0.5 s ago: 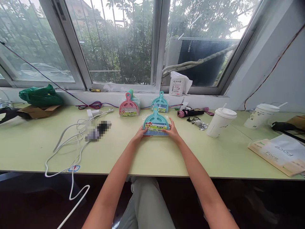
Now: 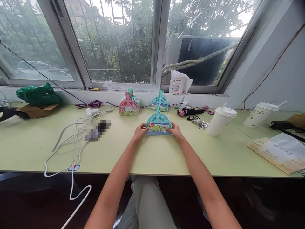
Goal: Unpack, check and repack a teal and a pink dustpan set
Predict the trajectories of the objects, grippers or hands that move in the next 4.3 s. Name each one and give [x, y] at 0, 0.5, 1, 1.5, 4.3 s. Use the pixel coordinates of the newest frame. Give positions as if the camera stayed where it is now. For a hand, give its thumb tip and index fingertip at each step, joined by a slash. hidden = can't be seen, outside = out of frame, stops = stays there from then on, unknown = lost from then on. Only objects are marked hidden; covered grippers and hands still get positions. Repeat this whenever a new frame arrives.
teal dustpan set in packaging: [159, 124] [160, 108] [159, 103] [162, 102] [162, 102]
left hand: [150, 129]/[148, 126] [150, 130]/[152, 129] [148, 130]/[152, 129] [152, 129]/[154, 130] [221, 226]/outside
right hand: [165, 129]/[167, 123] [167, 114]/[170, 111] [164, 107]/[169, 107] [169, 134]/[167, 134] [219, 215]/outside

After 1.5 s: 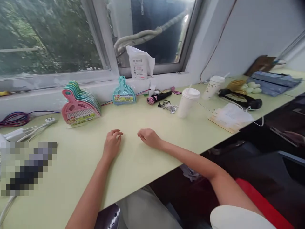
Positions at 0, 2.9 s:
left hand: [120, 136]/[123, 135] [204, 218]/[205, 226]
right hand: [141, 135]/[139, 136] [202, 218]/outside

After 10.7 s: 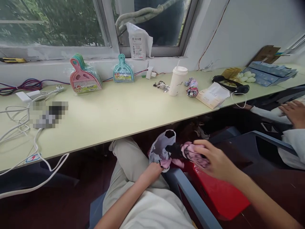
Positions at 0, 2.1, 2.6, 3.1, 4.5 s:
white plastic bag: [162, 150] [165, 144] [171, 140] [166, 125] hidden
left hand: [160, 170]/[163, 171] [170, 145]/[172, 136] [160, 157]/[161, 153] [137, 117]/[142, 119] [111, 98]/[115, 99]
right hand: [190, 160]/[183, 151] [171, 138]/[169, 136] [180, 136]/[179, 136] [188, 86]/[190, 83] unknown

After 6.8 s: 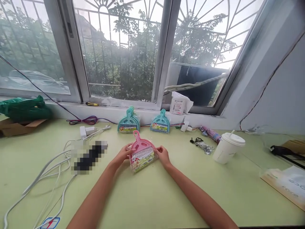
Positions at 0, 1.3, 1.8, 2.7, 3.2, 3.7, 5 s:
pink dustpan: [142, 152] [164, 150] [153, 152] [155, 157] [160, 161] [153, 153] [151, 162]
pink brush with white bristles: [142, 153] [165, 151] [154, 153] [156, 159] [162, 161] [157, 160] [185, 160]
clear plastic wrapper: [142, 156] [98, 140] [104, 152] stops
colorful paper label: [144, 162] [167, 154] [156, 156] [202, 153] stops
left hand: [135, 149]/[137, 145] [105, 151]/[86, 157] [143, 149]/[144, 147] [148, 153]/[149, 148] [156, 155]/[157, 148] [141, 152]/[141, 143] [129, 152]/[132, 152]
right hand: [154, 148]/[156, 150] [170, 151]/[173, 150] [163, 152]/[161, 151] [164, 151]/[162, 150] [168, 149]/[166, 152] [162, 151]/[163, 154] unknown

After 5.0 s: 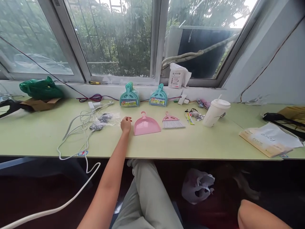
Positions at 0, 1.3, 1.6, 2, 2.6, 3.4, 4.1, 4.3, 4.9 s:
pink dustpan: [146, 126] [146, 126] [146, 127] [144, 127] [159, 126] [157, 125] [157, 127] [153, 121] [140, 114]
pink brush with white bristles: [172, 121] [172, 121] [172, 123] [172, 125] [156, 130] [157, 128] [156, 130] [151, 122] [139, 115]
colorful paper label: [189, 118] [189, 118] [189, 118] [189, 118] [189, 118] [189, 118] [189, 118] [189, 118] [165, 117]
left hand: [129, 120]/[131, 120] [136, 120]/[136, 120] [137, 122]/[137, 123] [133, 121]/[132, 123] [149, 126]/[148, 130] [145, 127]/[150, 125] [145, 122]/[146, 114] [150, 120]/[151, 116] [136, 115]/[135, 113]

